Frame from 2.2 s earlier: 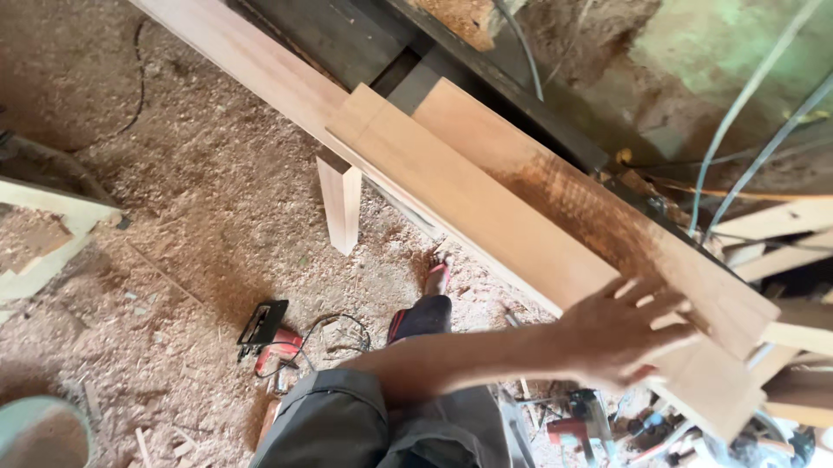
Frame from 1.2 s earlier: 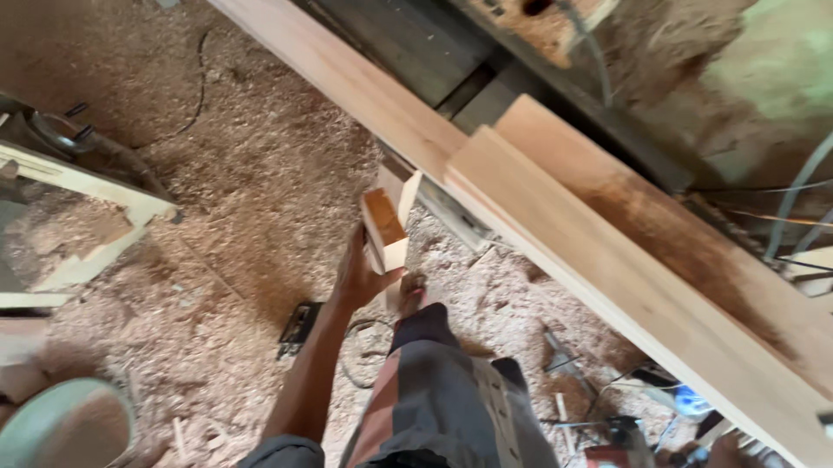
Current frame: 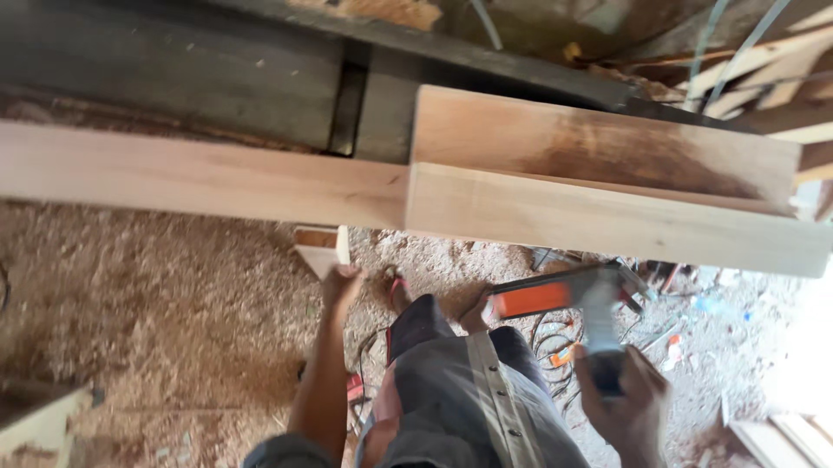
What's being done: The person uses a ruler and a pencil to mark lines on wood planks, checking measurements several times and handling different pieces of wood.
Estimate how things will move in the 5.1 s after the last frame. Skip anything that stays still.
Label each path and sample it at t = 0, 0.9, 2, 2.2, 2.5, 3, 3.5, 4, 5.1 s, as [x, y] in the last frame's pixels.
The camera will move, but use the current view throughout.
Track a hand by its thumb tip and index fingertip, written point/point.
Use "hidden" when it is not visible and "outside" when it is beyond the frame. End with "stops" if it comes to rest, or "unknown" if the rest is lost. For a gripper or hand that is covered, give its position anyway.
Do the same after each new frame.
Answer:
steel try square with orange handle: [586, 299] [722, 276] [777, 244] [769, 241] [783, 243] [773, 232] [777, 234] [785, 235] [788, 243]
black pencil: [684, 373] [737, 400] [775, 333] [762, 328] outside outside [773, 314] [784, 314] [807, 349]
left hand: [370, 262]/[346, 261] [718, 380]/[711, 338] [707, 322]/[740, 284] [704, 320]/[744, 283] [726, 331]/[752, 281] [701, 319]/[739, 283] [725, 325]/[732, 283] [730, 329]/[738, 281] [731, 328]/[747, 285]
right hand: [579, 354]/[598, 369] [735, 370]/[711, 350] [768, 307]/[739, 304] [751, 305]/[722, 302] outside/[791, 313] outside/[824, 260] [761, 305]/[734, 306] [772, 304]/[744, 306] [813, 337]/[773, 334]

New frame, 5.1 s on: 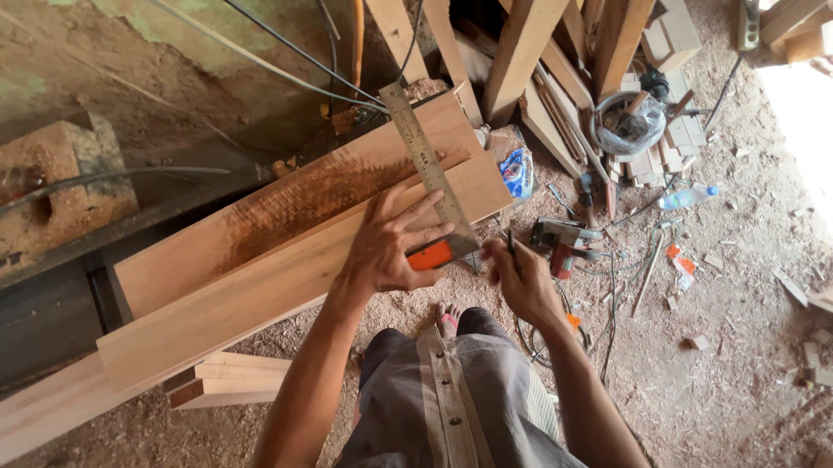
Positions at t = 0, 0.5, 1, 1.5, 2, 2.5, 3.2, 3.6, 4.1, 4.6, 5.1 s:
steel try square with orange handle: [433, 185] [454, 170] [456, 167] [452, 170] [450, 173] [272, 328] [191, 354] [171, 371] [148, 376] [144, 377] [157, 366]
black pencil: [512, 250] [508, 227] [509, 226] [532, 164] [510, 257] [500, 231] [366, 279] [198, 358] [201, 346] [205, 342] [164, 355]
left hand: [442, 276]/[444, 230] [457, 259]/[465, 221] [458, 260]/[468, 220] [458, 267]/[469, 218] [464, 262]/[458, 215] [243, 399]/[255, 388] [235, 397]/[241, 389] [206, 405]/[215, 397] [188, 408]/[200, 395] [185, 410]/[197, 396] [195, 396]/[206, 389]
right hand: [499, 241]/[486, 255] [481, 223]/[473, 229] [481, 221]/[473, 232] [519, 149]/[501, 159] [520, 215]/[495, 229] [489, 221]/[477, 256] [340, 278]/[346, 280] [184, 369]/[192, 367] [189, 353]/[205, 353] [196, 350]/[209, 349] [160, 370]/[175, 360]

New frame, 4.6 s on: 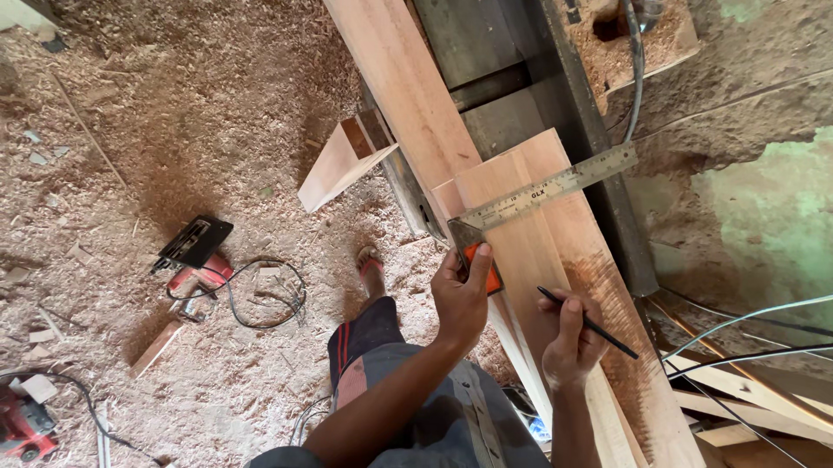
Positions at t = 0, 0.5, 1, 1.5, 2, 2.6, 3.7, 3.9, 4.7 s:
light wooden plank: [544, 325] [544, 325] [544, 325] [544, 325] [544, 325] [544, 325] [544, 325] [544, 325] [588, 292]
steel try square with orange handle: [527, 198] [533, 208] [533, 207] [532, 205] [530, 199] [532, 198] [528, 207] [526, 210] [577, 236]
black pencil: [588, 322] [568, 253] [572, 248] [576, 242] [577, 244] [578, 243] [587, 170] [595, 168] [629, 359]
left hand: [483, 250]/[488, 251] [492, 254]/[489, 255] [492, 251]/[486, 255] [495, 253]/[495, 254] [491, 245]/[492, 247] [494, 246]/[495, 244] [499, 247]/[495, 250] [498, 249]/[493, 252] [522, 285]/[518, 274]
right hand: [575, 303]/[559, 297] [551, 245]/[546, 246] [506, 203]/[515, 201] [575, 227]/[548, 234] [573, 226]/[547, 233] [576, 226]/[548, 234] [564, 161]/[555, 175] [573, 162]/[577, 167] [584, 345]/[641, 318]

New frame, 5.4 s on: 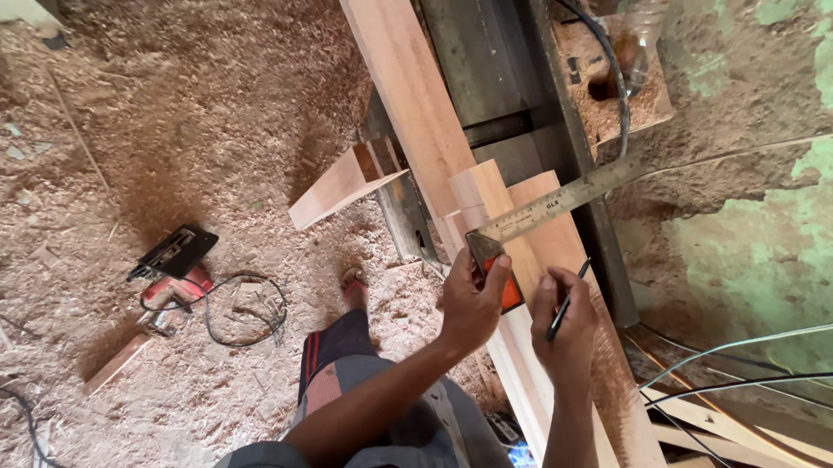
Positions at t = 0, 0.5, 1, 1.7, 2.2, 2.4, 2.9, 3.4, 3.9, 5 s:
steel try square with orange handle: [540, 212] [538, 199] [540, 200] [535, 210] [553, 201] [558, 242] outside outside outside outside
black pencil: [568, 300] [562, 298] [563, 299] [570, 199] [521, 219] [595, 351] [604, 434] outside outside outside
left hand: [504, 258]/[501, 258] [501, 249]/[500, 254] [503, 250]/[502, 255] [507, 254]/[500, 255] [500, 247]/[505, 248] [535, 290]/[519, 289] outside outside outside outside
right hand: [545, 280]/[550, 271] [544, 278]/[547, 271] [546, 277]/[548, 271] [544, 201]/[534, 206] [491, 229]/[485, 232] [580, 339]/[572, 330] outside outside outside outside

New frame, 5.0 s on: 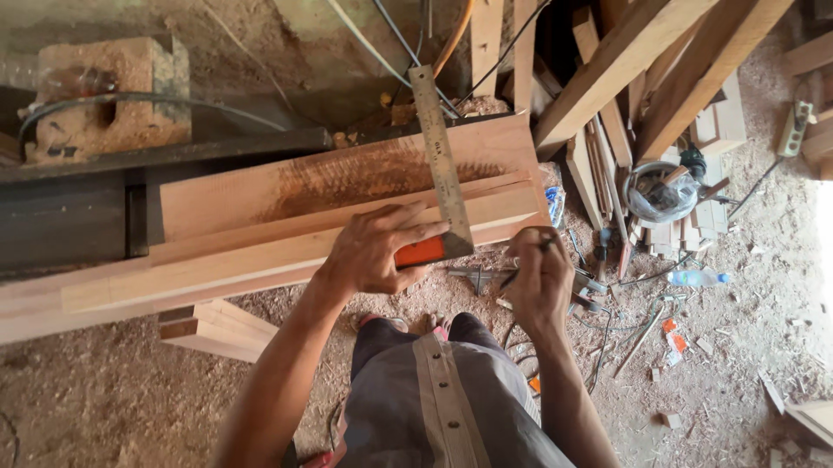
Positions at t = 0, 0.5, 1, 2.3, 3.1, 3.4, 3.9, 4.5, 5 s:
light wooden plank: [306, 252] [306, 252] [309, 277] [300, 257] stops
steel try square with orange handle: [444, 179] [526, 173] [624, 160] [423, 225] [434, 216] [434, 216] [430, 219] [267, 212] [208, 288]
black pencil: [525, 264] [570, 264] [619, 264] [505, 241] [496, 235] [471, 230] [475, 147] [367, 222] [272, 218]
left hand: [427, 275]/[446, 225] [355, 205]/[343, 168] [351, 310]/[361, 242] [413, 202]/[399, 170] [414, 210]/[408, 174] [414, 206]/[408, 171] [413, 199]/[406, 165] [338, 228]/[320, 215] [237, 249]/[226, 231]
right hand: [532, 227]/[510, 239] [528, 238]/[534, 247] [604, 244]/[597, 238] [505, 231]/[498, 232] [494, 228]/[488, 224] [467, 225]/[464, 222] [468, 140]/[460, 142] [362, 226]/[350, 211] [261, 231]/[269, 220]

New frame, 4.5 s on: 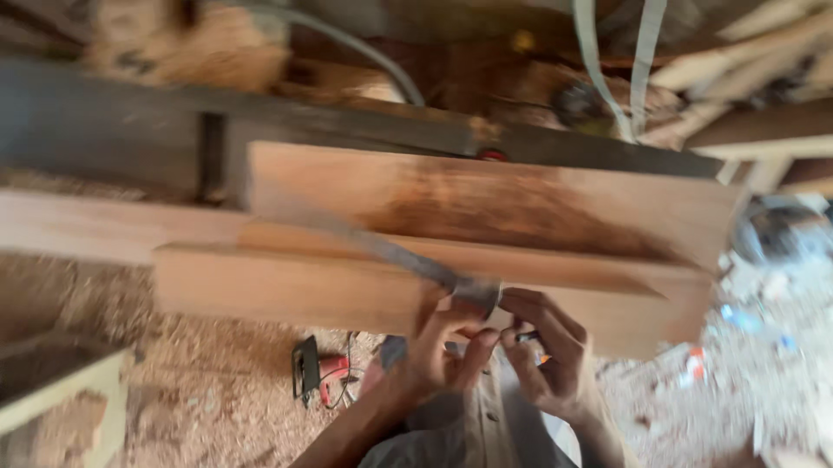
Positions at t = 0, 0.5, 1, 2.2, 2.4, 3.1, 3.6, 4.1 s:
light wooden plank: [410, 299] [410, 299] [410, 299] [410, 299] [410, 299] [410, 299] [395, 299] [447, 273]
steel try square with orange handle: [397, 256] [291, 303] [245, 294] [243, 295] [260, 320] [244, 308] [396, 288] hidden
black pencil: [527, 337] [385, 230] [338, 238] [300, 134] [225, 285] [272, 249] hidden hidden
left hand: [486, 324]/[473, 306] [345, 288]/[338, 260] [308, 275]/[307, 232] [328, 264]/[299, 227] [348, 261]/[321, 228] [312, 251]/[289, 217] [388, 299]/[400, 258] [498, 298]/[518, 284]
right hand: [517, 335]/[508, 307] [368, 246]/[377, 223] [328, 251]/[321, 217] [284, 153]/[285, 161] [218, 294]/[238, 285] [241, 260]/[260, 260] [436, 285]/[443, 259] [635, 273]/[655, 270]

